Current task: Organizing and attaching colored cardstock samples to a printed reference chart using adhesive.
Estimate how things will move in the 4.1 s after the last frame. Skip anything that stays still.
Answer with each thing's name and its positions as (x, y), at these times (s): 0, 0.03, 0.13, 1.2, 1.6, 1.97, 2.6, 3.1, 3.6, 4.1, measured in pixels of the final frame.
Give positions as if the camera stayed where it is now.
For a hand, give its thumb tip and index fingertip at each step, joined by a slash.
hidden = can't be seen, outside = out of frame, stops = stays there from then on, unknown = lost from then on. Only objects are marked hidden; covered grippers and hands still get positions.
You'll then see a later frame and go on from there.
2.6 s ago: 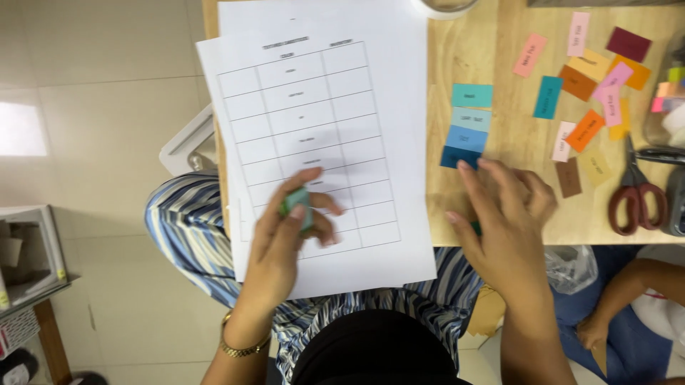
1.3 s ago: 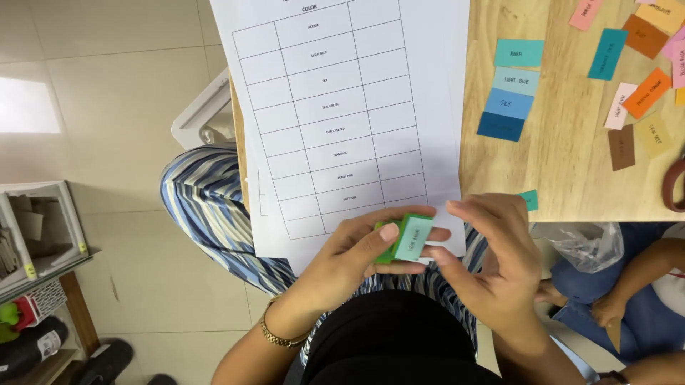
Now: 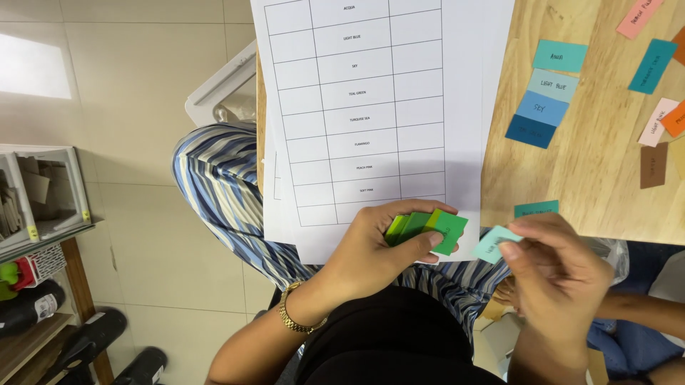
stack of green cardstock samples: (428, 231) (428, 231) (425, 231) (436, 247) (445, 248) (430, 249) (411, 247) (392, 244) (383, 236) (354, 229)
pale aqua cardstock sample: (497, 244) (501, 243) (517, 241) (472, 266) (468, 254) (450, 252) (431, 249) (410, 244) (399, 238) (369, 230)
teal cardstock sample (Turquoise Sea): (652, 66) (652, 66) (652, 66) (652, 66) (652, 66) (641, 86) (515, 161) (522, 165) (547, 110) (547, 110)
aqua cardstock sample: (560, 57) (560, 57) (560, 57) (560, 57) (560, 57) (560, 57) (560, 57) (560, 57) (560, 57) (567, 3)
light blue cardstock sample: (553, 84) (553, 84) (553, 84) (553, 84) (553, 84) (553, 84) (553, 84) (553, 84) (553, 84) (552, 36)
sky blue cardstock sample: (542, 108) (542, 108) (542, 108) (542, 108) (542, 108) (542, 108) (542, 108) (542, 108) (542, 108) (543, 60)
dark blue-teal cardstock sample: (530, 132) (530, 132) (530, 132) (530, 132) (530, 132) (530, 132) (530, 132) (530, 132) (530, 132) (536, 83)
rust orange cardstock sample: (680, 45) (680, 45) (680, 45) (680, 45) (680, 45) (676, 68) (666, 89) stops
left hand: (439, 237)/(454, 217) (438, 236)/(453, 217) (435, 237)/(452, 218) (455, 257)/(476, 238) (472, 255)/(490, 245) (454, 250)/(472, 248) (434, 247)/(454, 245) (411, 242)/(433, 238) (401, 235)/(424, 231) (372, 226)/(393, 221)
right hand: (503, 243)/(514, 224) (510, 243)/(522, 225) (525, 242)/(545, 227) (492, 265)/(507, 258) (511, 237)/(525, 228) (590, 139)/(629, 98) (465, 208)/(517, 152) (529, 192)/(531, 171) (510, 165)/(572, 102) (516, 71)/(573, 6)

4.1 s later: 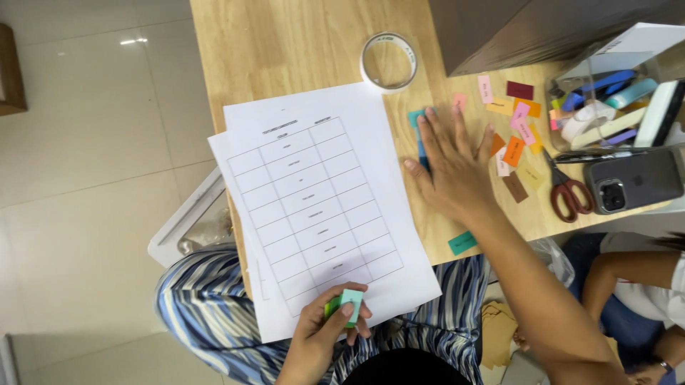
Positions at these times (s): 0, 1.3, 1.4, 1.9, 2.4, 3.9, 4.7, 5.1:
stack of green cardstock samples: (337, 308) (413, 313) (411, 306) (423, 294) (419, 291) (401, 299) (399, 304) (390, 300)
pale aqua cardstock sample: (350, 305) (427, 308) (422, 303) (435, 287) (435, 290) (421, 301) (419, 304) (409, 299)
left hand: (352, 300)/(367, 290) (431, 313)/(446, 301) (424, 307)/(437, 292) (429, 286)/(449, 270) (434, 290)/(446, 276) (420, 299)/(426, 288) (414, 302)/(430, 289) (403, 298)/(421, 285)
right hand: (408, 159)/(424, 116) (488, 274)/(479, 266) (492, 279)/(481, 271) (496, 272)/(487, 263) (466, 266)/(461, 253) (495, 183)/(525, 143) unknown

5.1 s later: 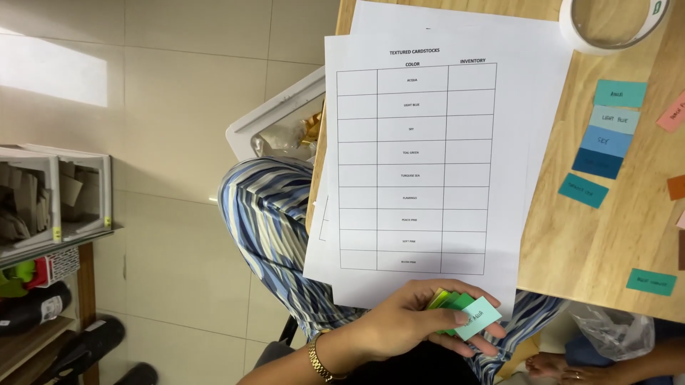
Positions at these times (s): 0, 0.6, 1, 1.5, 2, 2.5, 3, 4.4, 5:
stack of green cardstock samples: (453, 307) (436, 296) (440, 303) (443, 308) (445, 310) (453, 309) (440, 312) (482, 336) (473, 332)
pale aqua cardstock sample: (476, 318) (458, 306) (463, 314) (464, 317) (465, 321) (473, 319) (462, 322) (503, 348) (493, 342)
peach pink cardstock sample: (673, 112) (673, 112) (673, 112) (673, 112) (684, 110) (573, 256) (553, 242) stops
pale pink cardstock sample (Soft Pink): outside outside outside outside outside outside outside outside (619, 233)
left hand: (470, 314)/(498, 309) (454, 304)/(476, 296) (457, 310)/(481, 304) (462, 311)/(482, 306) (463, 313)/(482, 308) (466, 317)/(490, 309) (455, 320)/(478, 310) (499, 342)/(519, 339) (489, 336)/(509, 333)

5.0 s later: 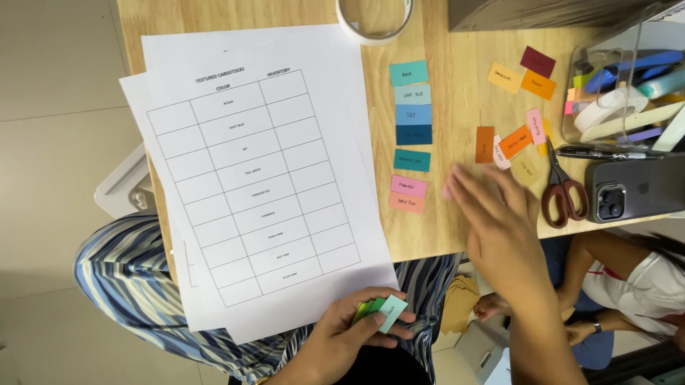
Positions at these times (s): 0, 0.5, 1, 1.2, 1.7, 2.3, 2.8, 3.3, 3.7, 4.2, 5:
stack of green cardstock samples: (372, 311) (367, 319) (351, 325) (330, 320) (331, 317) (343, 323) (345, 318) hidden hidden hidden (176, 306)
pale aqua cardstock sample: (391, 313) (386, 321) (369, 329) (348, 323) (349, 318) (362, 325) (364, 319) hidden hidden hidden (175, 298)
teal cardstock sample (Turquoise Sea): (412, 160) (412, 160) hidden hidden hidden (413, 111) (407, 142) hidden hidden hidden (416, 137)
bright pink cardstock sample (Flamingo): (409, 186) (409, 186) (409, 165) (408, 157) (408, 135) (413, 133) (409, 163) hidden hidden hidden (416, 159)
peach pink cardstock sample: (407, 202) (407, 202) (408, 182) (409, 173) (410, 152) (416, 150) (410, 181) hidden hidden hidden (418, 176)
pale pink cardstock sample (Soft Pink): (452, 182) (395, 220) (401, 198) (403, 189) (410, 164) (411, 183) (411, 197) hidden hidden hidden (418, 192)
aqua cardstock sample: (409, 73) (409, 73) (409, 73) (408, 72) (403, 50) stops
light blue cardstock sample: (412, 95) (412, 95) (412, 95) (402, 92) (402, 68) (411, 72) stops
sky blue cardstock sample: (413, 114) (413, 114) (405, 111) (404, 102) (402, 79) (409, 83) (410, 114) (406, 111) (411, 97) stops
dark blue-teal cardstock sample: (414, 135) (414, 135) (403, 130) (404, 120) (408, 91) (416, 93) (417, 124) (410, 116) stops
left hand: (385, 310)/(403, 299) (378, 318)/(399, 304) (361, 325)/(383, 313) (342, 318)/(362, 306) (342, 314)/(362, 302) (355, 321)/(376, 308) (356, 319)/(378, 303) (360, 145)/(379, 126) (360, 113)/(386, 90) (360, 91)/(388, 65) (180, 295)/(205, 264)
right hand: (473, 216)/(449, 176) (395, 257)/(394, 218) (377, 156)/(416, 102) (374, 137)/(407, 78) (401, 102)/(424, 37) (391, 155)/(424, 91) (384, 195)/(417, 129) (371, 181)/(401, 125) (370, 183)/(401, 129) (370, 183)/(402, 130) (502, 264)/(516, 242)

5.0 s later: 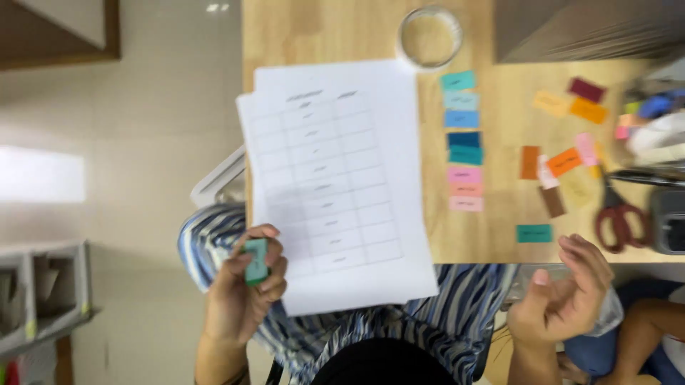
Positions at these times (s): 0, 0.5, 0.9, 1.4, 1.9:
stack of green cardstock samples: (256, 265) (388, 335) (405, 330) (422, 325) (403, 317)
pale aqua cardstock sample: (256, 259) hidden hidden hidden (408, 318)
left hand: (260, 257)/(279, 238) (397, 343)/(424, 304) (409, 342)/(434, 300) (426, 339)/(443, 309) (409, 331)/(425, 316)
right hand: (543, 272)/(560, 254) (380, 358)/(379, 317) (396, 344)/(405, 314) (408, 354)/(424, 301) (621, 165)/(591, 132)

